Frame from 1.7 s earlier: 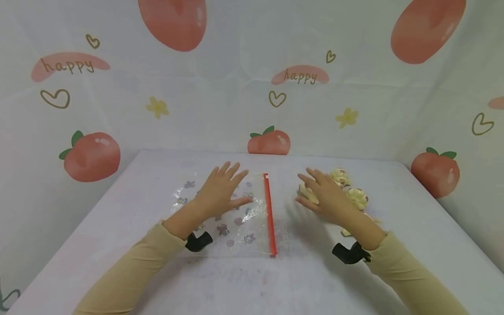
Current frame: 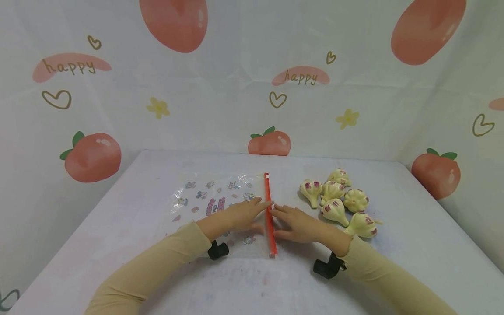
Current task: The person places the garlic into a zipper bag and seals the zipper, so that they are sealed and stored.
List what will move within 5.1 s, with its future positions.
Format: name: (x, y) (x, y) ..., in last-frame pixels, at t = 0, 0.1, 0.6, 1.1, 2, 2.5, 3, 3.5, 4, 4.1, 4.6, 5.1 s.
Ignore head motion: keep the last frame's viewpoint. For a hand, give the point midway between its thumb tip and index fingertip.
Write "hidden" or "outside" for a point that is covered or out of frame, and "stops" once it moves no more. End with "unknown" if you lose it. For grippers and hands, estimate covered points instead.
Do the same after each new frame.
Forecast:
left hand: (267, 219) (267, 219) (263, 222) (258, 213) (251, 197) stops
right hand: (269, 225) (268, 225) (265, 226) (267, 225) (268, 225) (268, 224) (270, 221) (281, 210) (303, 199) (308, 197) (325, 198) (328, 204)

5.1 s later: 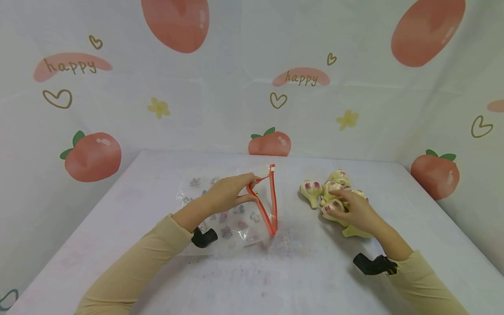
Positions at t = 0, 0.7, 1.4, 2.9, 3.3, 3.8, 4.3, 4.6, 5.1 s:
white garlic bulb with purple marks: (333, 210) (333, 210) (333, 210) (324, 198) (318, 196) (310, 195) (300, 197) (294, 198) (285, 201)
right hand: (328, 204) (328, 207) (327, 207) (320, 195) (314, 194) (307, 194) (296, 196) (290, 198) (280, 201)

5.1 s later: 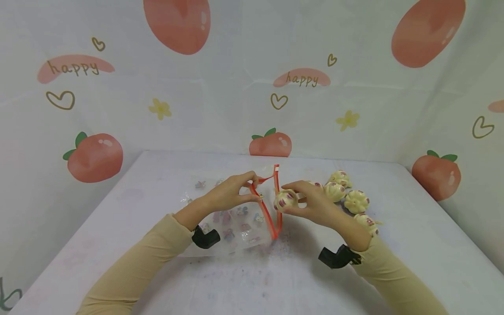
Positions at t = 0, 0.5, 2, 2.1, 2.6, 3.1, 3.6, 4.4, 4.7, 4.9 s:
white garlic bulb with purple marks: (286, 201) (280, 204) (270, 213) (269, 213) (264, 213) (245, 211) (239, 210) stops
left hand: (255, 197) (256, 197) (254, 188) (254, 187) (253, 187) (252, 186) stops
right hand: (281, 202) (273, 204) (265, 208) (266, 209) (264, 208) (279, 200) (303, 193) (316, 186) stops

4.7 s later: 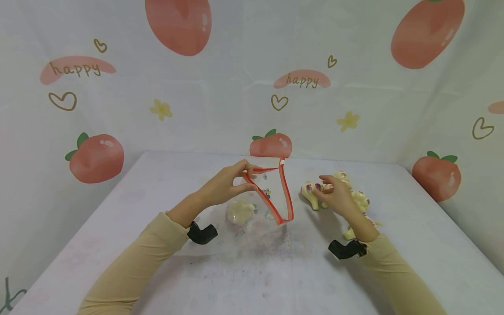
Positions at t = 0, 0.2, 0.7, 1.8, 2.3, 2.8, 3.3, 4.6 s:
white garlic bulb with purple marks: (311, 192) (311, 192) (311, 191) (313, 191) (314, 185) (313, 182) (312, 181) (305, 184)

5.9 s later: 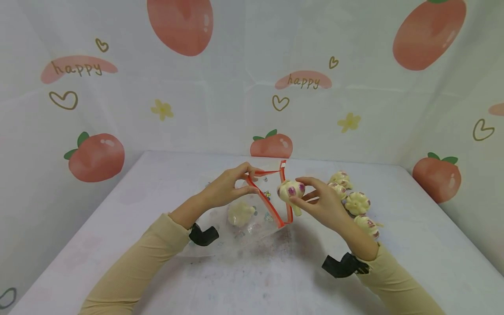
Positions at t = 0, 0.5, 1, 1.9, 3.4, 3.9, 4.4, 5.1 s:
white garlic bulb with purple marks: (240, 214) (240, 214) (240, 214) (241, 215) (235, 216) (231, 213) stops
white garlic bulb with purple marks: (291, 192) (285, 196) (281, 199) (278, 202) (257, 215) (253, 213) stops
right hand: (291, 193) (285, 196) (281, 200) (276, 203) (281, 202) (299, 194) (316, 190) (349, 195)

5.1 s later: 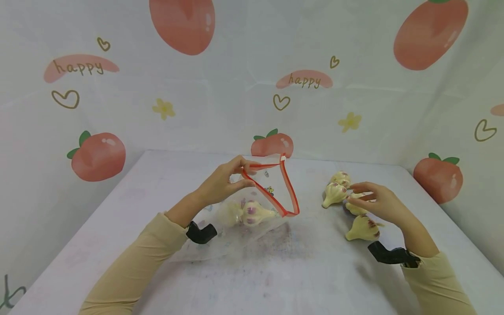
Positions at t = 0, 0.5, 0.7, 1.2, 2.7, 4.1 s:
white garlic bulb with purple marks: (364, 228) (364, 228) (364, 228) (363, 228) (354, 218) (334, 197)
right hand: (349, 195) (361, 210) (362, 216) (362, 224) (352, 216) (332, 196)

